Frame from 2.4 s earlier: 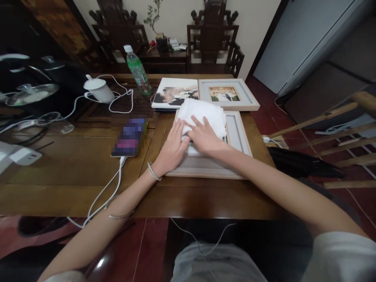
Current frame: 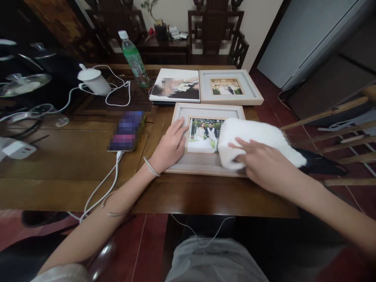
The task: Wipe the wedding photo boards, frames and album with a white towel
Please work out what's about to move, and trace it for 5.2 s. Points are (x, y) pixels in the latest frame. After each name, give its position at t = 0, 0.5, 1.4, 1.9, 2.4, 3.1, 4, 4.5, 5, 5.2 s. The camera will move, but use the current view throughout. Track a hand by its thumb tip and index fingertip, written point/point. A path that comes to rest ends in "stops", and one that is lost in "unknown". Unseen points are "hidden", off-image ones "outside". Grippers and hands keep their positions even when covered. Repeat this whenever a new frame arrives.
white towel: (254, 144) (255, 129) (235, 110) (232, 156) (244, 152) (219, 152) (255, 112) (261, 156) (240, 106) (242, 106)
left hand: (184, 137)/(191, 128) (176, 140)/(188, 126) (176, 141)/(188, 125) (180, 136)/(187, 126) (188, 136)/(188, 126) (187, 136)/(189, 126) (182, 135)/(190, 126) stops
right hand: (252, 162)/(235, 161) (247, 146)/(236, 146) (234, 129)/(217, 126) (221, 178)/(207, 176) (225, 170)/(218, 171) (201, 170)/(198, 169) (248, 129)/(236, 128) (254, 173)/(236, 170) (225, 118)/(219, 118) (229, 119)/(221, 117)

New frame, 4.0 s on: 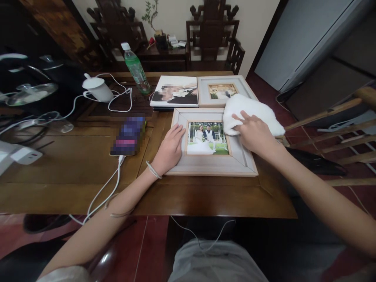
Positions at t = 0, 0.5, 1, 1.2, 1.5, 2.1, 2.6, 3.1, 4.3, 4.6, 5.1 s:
white towel: (250, 116) (257, 157) (236, 110) (238, 110) (249, 113) (203, 107) (250, 112) hidden (228, 135) (227, 108) (226, 163)
left hand: (181, 139)/(189, 129) (182, 141)/(189, 130) (183, 141)/(188, 131) (182, 141)/(188, 131) (183, 141)/(188, 131) (182, 140)/(189, 130) (175, 143)/(188, 130) (175, 144)/(189, 130) (176, 144)/(188, 131) (176, 144)/(187, 131) (180, 141)/(188, 129)
right hand: (245, 132)/(234, 131) (251, 174)/(233, 172) (222, 122)/(216, 122) (226, 122)/(219, 121) (234, 121)/(229, 120) (194, 118)/(188, 119) (237, 124)/(229, 124) unknown

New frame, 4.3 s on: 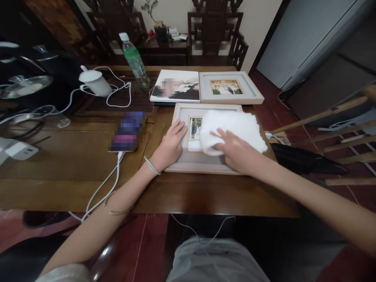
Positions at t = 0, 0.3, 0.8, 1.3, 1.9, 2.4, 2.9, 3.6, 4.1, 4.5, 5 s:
white towel: (231, 132) (231, 104) (229, 161) (225, 104) (213, 147) (217, 119) (207, 132) (210, 160) (205, 134) (205, 104) (256, 110)
left hand: (177, 141)/(190, 128) (177, 141)/(189, 127) (181, 138)/(190, 126) (181, 138)/(189, 126) (182, 138)/(189, 126) (184, 135)/(189, 125) (184, 129)/(185, 116) (180, 126)/(185, 117) (179, 127)/(183, 113) (188, 139)/(192, 122) (176, 142)/(193, 134)
right hand: (229, 152)/(211, 146) (229, 123)/(212, 120) (230, 184)/(207, 181) (224, 124)/(206, 121) (212, 169)/(192, 164) (213, 139)/(197, 137) (195, 150)/(185, 150) (200, 192)/(186, 185) (188, 157)/(180, 155) (191, 120)/(186, 118) (246, 124)/(236, 124)

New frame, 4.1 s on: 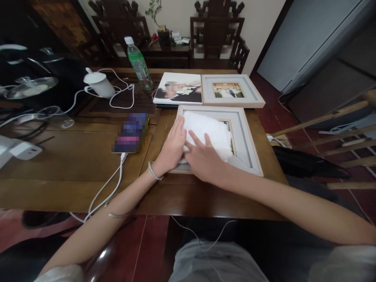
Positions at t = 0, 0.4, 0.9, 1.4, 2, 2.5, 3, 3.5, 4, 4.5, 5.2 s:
white towel: (207, 136) (207, 107) (258, 113) (254, 107) (248, 149) (240, 117) (240, 155) (234, 110) (227, 159) (206, 105) (254, 110)
left hand: (182, 129)/(185, 115) (190, 141)/(194, 125) (178, 144)/(195, 136) (181, 142)/(194, 134) (185, 140)/(192, 131) (187, 140)/(191, 131) (187, 140)/(192, 129) (188, 141)/(193, 129) (188, 140)/(191, 129) (187, 140)/(191, 129) (179, 145)/(193, 130)
right hand: (190, 159)/(182, 157) (193, 122)/(188, 120) (248, 127)/(237, 127) (277, 127)/(248, 120) (240, 174)/(230, 168) (234, 135)/(219, 125) (229, 179)/(212, 170) (238, 128)/(218, 124) (225, 184)/(205, 176) (198, 122)/(187, 120) (243, 122)/(233, 122)

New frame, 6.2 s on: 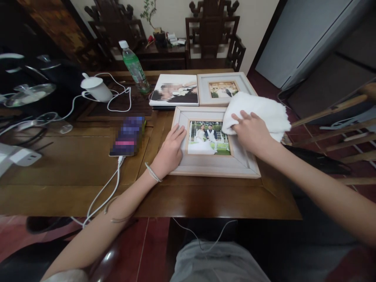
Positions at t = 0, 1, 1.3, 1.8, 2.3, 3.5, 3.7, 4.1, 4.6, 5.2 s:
white towel: (255, 115) (258, 143) (249, 159) (245, 155) (253, 122) (253, 143) (242, 110) (233, 116) (230, 152) (226, 132)
right hand: (239, 128)/(234, 132) (244, 164)/(232, 160) (234, 180)/(219, 175) (234, 176)/(219, 176) (252, 141)/(236, 137) (249, 163)/(232, 159) (245, 132)/(225, 123) (230, 135)/(216, 133) (227, 174)/(207, 167) (224, 153)/(205, 150)

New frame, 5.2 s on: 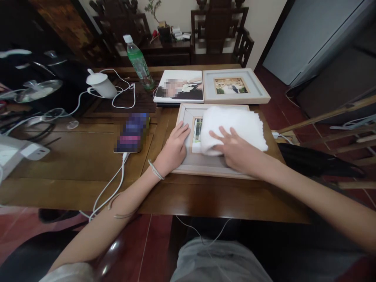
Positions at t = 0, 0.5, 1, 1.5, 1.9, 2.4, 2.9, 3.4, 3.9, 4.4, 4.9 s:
white towel: (232, 131) (229, 124) (228, 147) (226, 112) (217, 151) (210, 113) (261, 115) (236, 140) (237, 128) (233, 125) (226, 146)
left hand: (181, 143)/(195, 129) (180, 143)/(194, 129) (180, 142)/(193, 128) (184, 140)/(194, 129) (188, 132)/(191, 123) (195, 139)/(191, 120) (181, 144)/(193, 127) (180, 145)/(193, 129) (180, 145)/(193, 129) (181, 145)/(194, 130) (182, 143)/(191, 127)
right hand: (230, 152)/(210, 148) (228, 143)/(206, 139) (229, 169)/(204, 167) (220, 132)/(202, 126) (215, 172)/(192, 171) (201, 131)/(190, 129) (250, 133)/(237, 133) (243, 161)/(212, 153) (239, 148)/(217, 146) (232, 144)/(210, 137) (221, 168)/(202, 165)

